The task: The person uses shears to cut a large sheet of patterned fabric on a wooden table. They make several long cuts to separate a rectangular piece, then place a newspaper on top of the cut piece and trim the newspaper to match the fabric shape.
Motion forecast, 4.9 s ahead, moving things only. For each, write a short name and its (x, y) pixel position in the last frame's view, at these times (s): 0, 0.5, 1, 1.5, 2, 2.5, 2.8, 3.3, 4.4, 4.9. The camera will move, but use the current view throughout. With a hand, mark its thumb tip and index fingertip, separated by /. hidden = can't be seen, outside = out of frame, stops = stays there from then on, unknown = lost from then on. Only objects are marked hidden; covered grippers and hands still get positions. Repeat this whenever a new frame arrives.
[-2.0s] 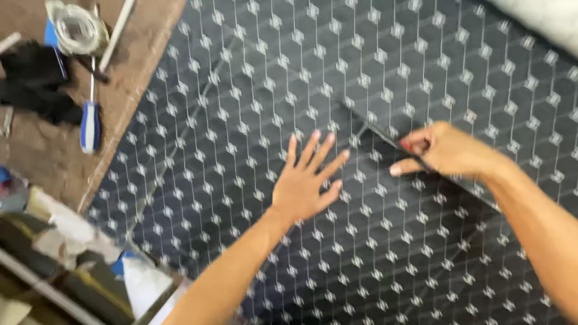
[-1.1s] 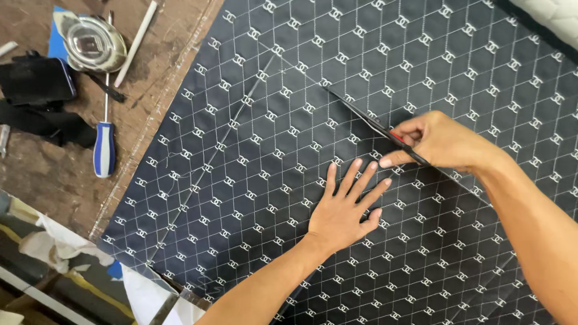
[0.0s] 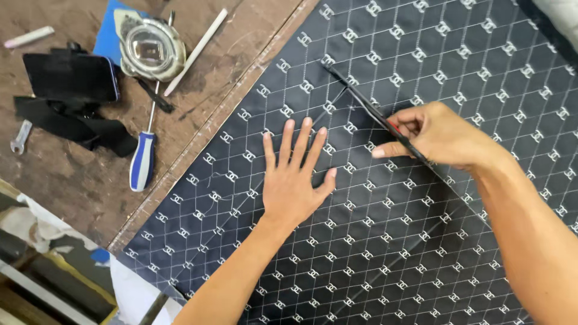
red and black handled shears: (381, 118) (359, 98) (463, 195) outside outside outside outside outside outside outside
wide patterned fabric offcut: (235, 158) (235, 158) (212, 181) hidden hidden hidden hidden hidden hidden hidden
left hand: (332, 170)/(321, 128) (333, 172)/(322, 130) (286, 207)/(275, 162) (217, 306)/(211, 288) outside outside outside/(255, 324) outside outside outside
right hand: (380, 157)/(397, 149) (355, 133)/(383, 128) (439, 221)/(468, 212) outside outside outside outside outside outside outside

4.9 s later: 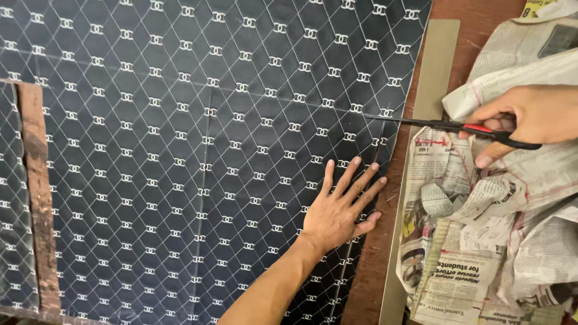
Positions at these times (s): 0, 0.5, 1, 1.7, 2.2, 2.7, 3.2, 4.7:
red and black handled shears: (456, 127) (462, 132) (433, 128) (372, 119) (333, 110) (298, 104) (284, 98) (214, 85)
left hand: (379, 215)/(384, 177) (380, 215)/(384, 178) (381, 217)/(385, 178) (380, 217)/(385, 178) (382, 218)/(386, 179) (383, 218)/(386, 179) (317, 183)/(318, 170) (241, 162)/(228, 122)
right hand: (480, 166)/(469, 142) (480, 170)/(475, 149) (450, 166)/(448, 147) (390, 156)/(394, 134) (346, 148)/(352, 121) (305, 138)/(315, 124) (291, 131)/(299, 114) (219, 119)/(238, 103)

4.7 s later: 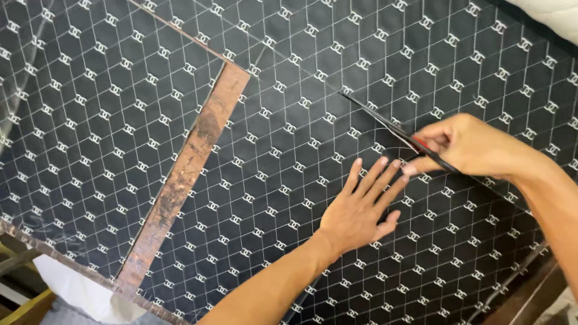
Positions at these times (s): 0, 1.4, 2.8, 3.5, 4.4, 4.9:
red and black handled shears: (404, 135) (337, 93) outside outside outside outside
rectangular patterned fabric panel: (266, 203) (266, 203) (245, 198) (152, 168) stops
rectangular patterned fabric panel: (415, 262) (415, 262) (415, 262) (375, 288) (259, 211) (279, 240)
thin fabric selvage strip: (515, 284) (515, 284) (515, 284) outside outside hidden
left hand: (398, 214)/(404, 174) (399, 215)/(406, 176) (166, 168)/(152, 158) (283, 296)/(284, 266) (164, 195)/(160, 179) (321, 273)/(302, 226)
right hand: (402, 170)/(414, 158) (339, 129)/(349, 120) outside outside outside outside

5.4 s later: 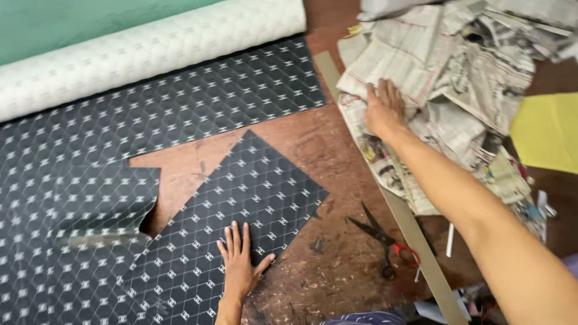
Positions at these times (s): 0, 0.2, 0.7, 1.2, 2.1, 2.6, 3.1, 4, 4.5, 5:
rectangular patterned fabric panel: (221, 239) (232, 229) (218, 234) (218, 234) (233, 233) (234, 239) stops
newspaper pattern with red lines: (397, 63) (364, 74) (298, 170) (236, 226) (221, 257) (222, 265) (226, 261) (231, 255) (231, 254) (233, 250)
folded newspaper piece with red scribble: (474, 90) (474, 90) (381, 144) (336, 188) stops
left hand: (272, 253)/(240, 224) (254, 248)/(228, 231) (204, 250)/(187, 231) (214, 286)/(175, 283) (182, 314)/(154, 313) (289, 240)/(279, 220) (285, 237)/(278, 216) (309, 220)/(284, 183) stops
right hand: (366, 110)/(370, 81) (376, 91)/(376, 87) (304, 252)/(302, 243) (281, 265)/(268, 249) (282, 232)/(272, 210) (298, 256)/(293, 229) (314, 283)/(311, 256) (323, 278)/(324, 249) (326, 281)/(327, 253) (322, 280)/(322, 252)

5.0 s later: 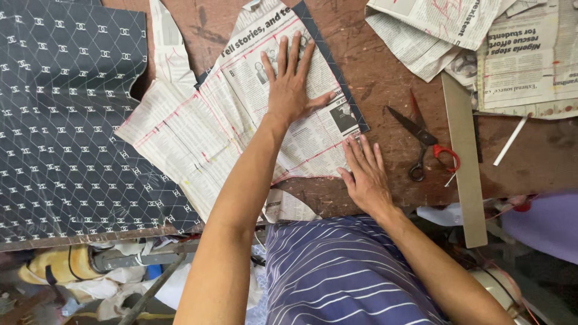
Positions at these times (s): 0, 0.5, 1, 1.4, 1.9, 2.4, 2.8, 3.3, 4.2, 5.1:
left hand: (337, 98)/(309, 43) (335, 97)/(306, 38) (334, 89)/(303, 31) (335, 89)/(304, 30) (336, 94)/(303, 29) (337, 94)/(304, 30) (336, 93)/(304, 29) (334, 92)/(303, 28) (333, 93)/(303, 28) (332, 91)/(299, 26)

